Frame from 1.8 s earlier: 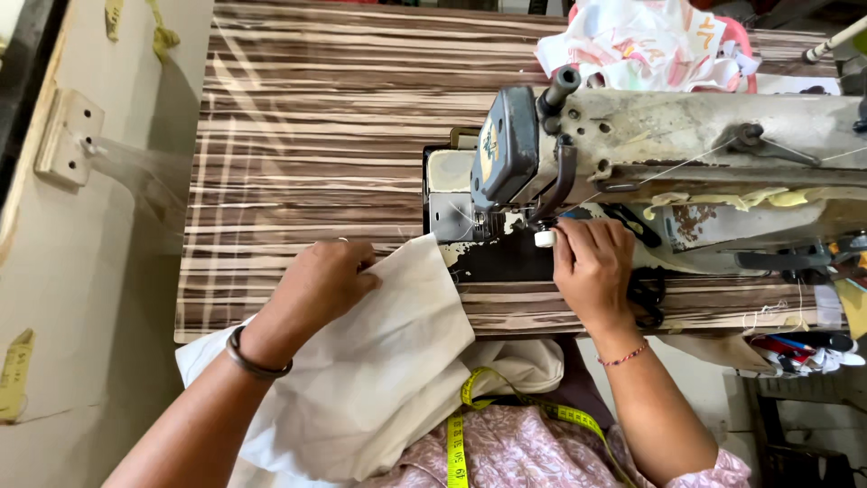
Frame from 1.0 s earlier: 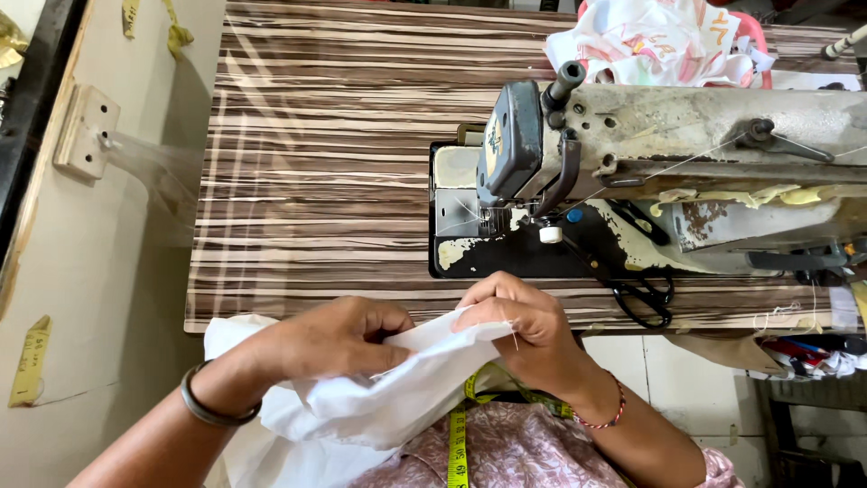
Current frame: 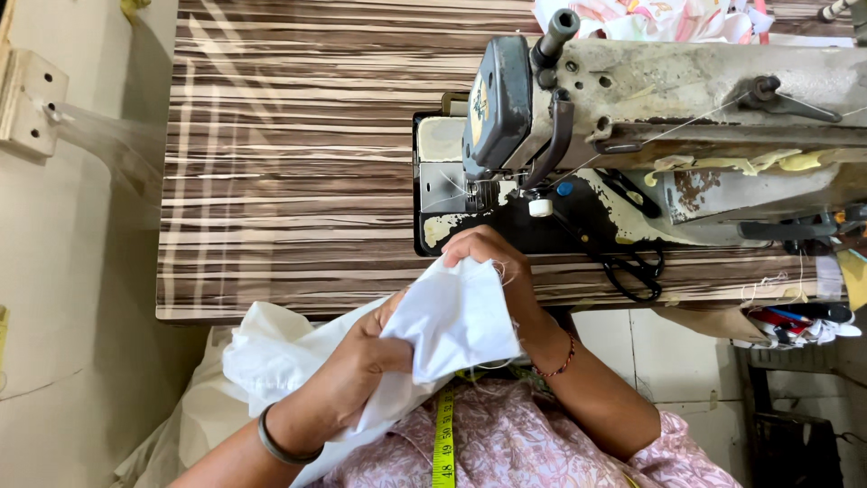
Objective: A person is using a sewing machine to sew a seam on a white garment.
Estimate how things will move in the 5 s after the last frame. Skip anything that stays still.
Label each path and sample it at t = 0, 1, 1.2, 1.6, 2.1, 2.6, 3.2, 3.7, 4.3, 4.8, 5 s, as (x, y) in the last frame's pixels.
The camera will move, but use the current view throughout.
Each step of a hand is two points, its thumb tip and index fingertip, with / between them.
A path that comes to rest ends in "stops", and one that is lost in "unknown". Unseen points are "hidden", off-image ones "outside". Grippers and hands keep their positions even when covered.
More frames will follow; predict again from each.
white garment: (345, 373) (327, 372) (320, 373) (326, 374) (339, 373) (342, 356) (376, 348) (370, 357) (378, 356) (374, 342) (371, 334)
left hand: (424, 372)/(439, 323) (441, 356)/(464, 299) (452, 376)/(476, 293) (449, 410)/(481, 313) (429, 335)/(431, 276) (428, 296)/(437, 299) (358, 358)/(359, 349) (438, 250)/(436, 239) (434, 243)/(435, 243) (393, 192)/(394, 203) (394, 184)/(393, 178)
right hand: (455, 268)/(450, 271) (440, 346)/(445, 319) (441, 339)/(433, 286) (473, 356)/(451, 338) (491, 359)/(499, 360) (487, 345)/(487, 330) (507, 237)/(503, 239) (459, 289)/(460, 267) (474, 296)/(471, 298) (674, 286)/(661, 287) (667, 289)/(678, 261)

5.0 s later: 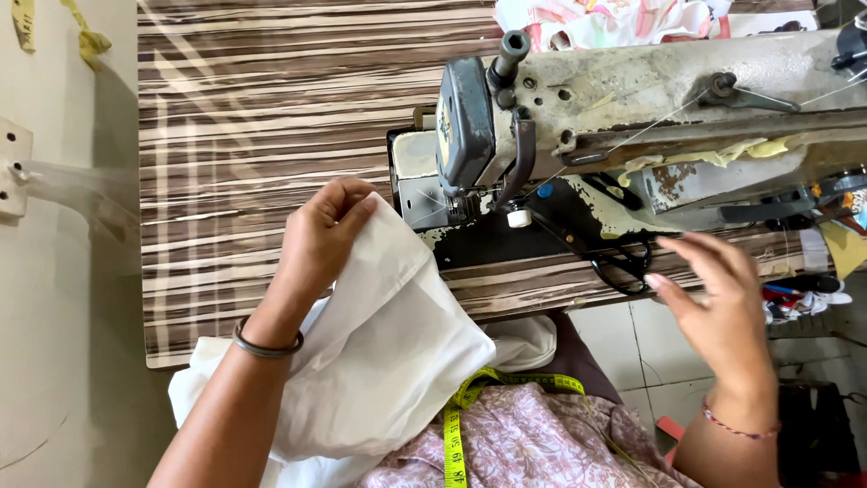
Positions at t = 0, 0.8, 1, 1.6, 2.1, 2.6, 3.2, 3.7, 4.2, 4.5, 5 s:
white garment: (366, 355) (362, 360) (360, 357) (333, 371) (319, 380) (344, 367) (362, 359) (357, 357) (358, 361) (362, 369) (353, 388)
black scissors: (592, 251) (592, 251) (592, 251) (580, 251) (497, 310) (548, 275) (569, 244) (567, 248) (556, 261) (516, 313) (499, 316)
left hand: (372, 203)/(371, 197) (434, 279)/(435, 247) (434, 286)/(431, 259) (405, 360)/(398, 364) (408, 382)/(416, 387) (380, 441)/(360, 447) (391, 236)/(360, 214) (379, 244)/(372, 221) (350, 214)/(357, 229) (340, 228)/(353, 240) (408, 306)/(381, 271)
right hand: (654, 278)/(662, 249) (457, 294)/(459, 298) (480, 356)/(485, 356) (532, 239)/(526, 217) (412, 316)/(431, 312) (464, 261)/(460, 244) (584, 261)/(575, 237) (585, 274)/(578, 239) (525, 252)/(512, 243) (480, 298)/(482, 299) (459, 311)/(453, 294)

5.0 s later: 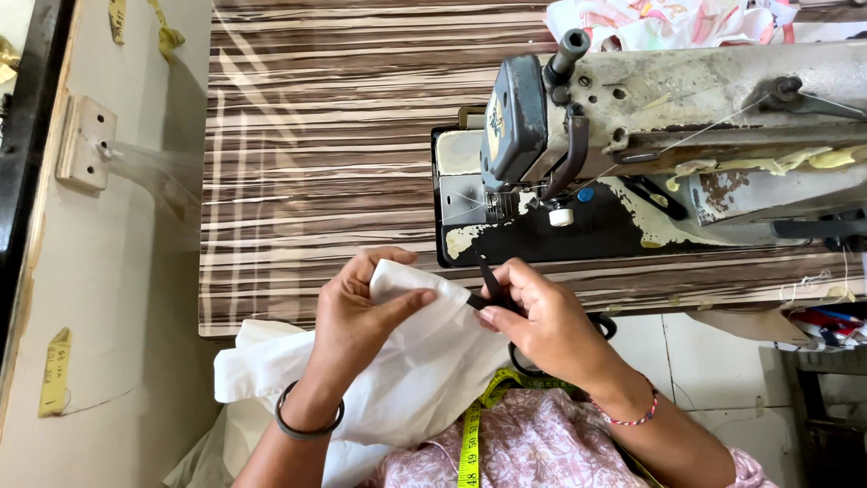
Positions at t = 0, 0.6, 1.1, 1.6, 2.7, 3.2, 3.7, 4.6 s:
white garment: (379, 373) (371, 379) (376, 376) (357, 379) (371, 373) (332, 308) (335, 288) (339, 303)
black scissors: (526, 316) (529, 319) (536, 330) (520, 337) (576, 291) (614, 255) stops
left hand: (437, 300)/(412, 264) (469, 317)/(443, 316) (452, 312)/(453, 302) (449, 316)/(446, 316) (361, 250)/(368, 253) (263, 27)/(245, 44) unknown
right hand: (486, 309)/(481, 292) (482, 313)/(478, 303) (490, 322)/(485, 309) (481, 328)/(480, 320) (518, 280)/(512, 260) (497, 250)/(495, 220) (476, 311)/(477, 308) (647, 298)/(649, 245)

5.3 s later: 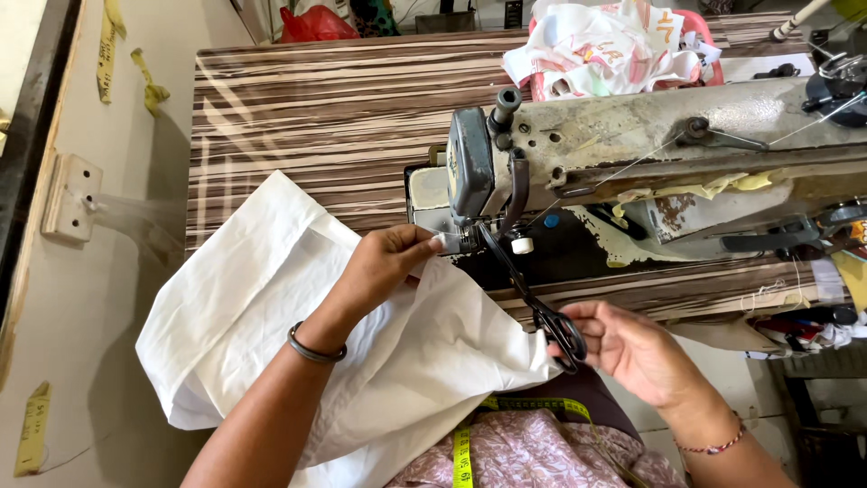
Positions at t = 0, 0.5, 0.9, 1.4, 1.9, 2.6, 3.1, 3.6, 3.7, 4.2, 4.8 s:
white garment: (345, 332) (347, 343) (346, 342) (335, 335) (340, 312) (325, 249) (315, 248) (300, 233) (312, 246) (342, 271) (333, 280)
black scissors: (536, 306) (549, 332) (535, 323) (536, 321) (583, 261) stops
small white fabric scrap: (447, 244) (451, 255) (462, 259) (360, 201) (252, 138) hidden hidden hidden hidden hidden hidden
left hand: (439, 245)/(439, 255) (447, 253)/(444, 267) (456, 258)/(455, 274) (407, 221)/(408, 214) (432, 323)/(393, 248) (336, 133)/(291, 77) (359, 221)/(319, 161) (325, 123)/(304, 74) (331, 128)/(303, 79) (283, 142)/(246, 113) (451, 287)/(450, 226)
right hand: (589, 327)/(570, 321) (558, 400)/(605, 386) (534, 390)/(593, 366) (543, 375)/(589, 365) (574, 296)/(605, 276) (452, 401)/(459, 378) (476, 292)/(428, 307) (420, 388)/(406, 383) (470, 370)/(454, 358) (520, 391)/(506, 359) (525, 341)/(535, 342)

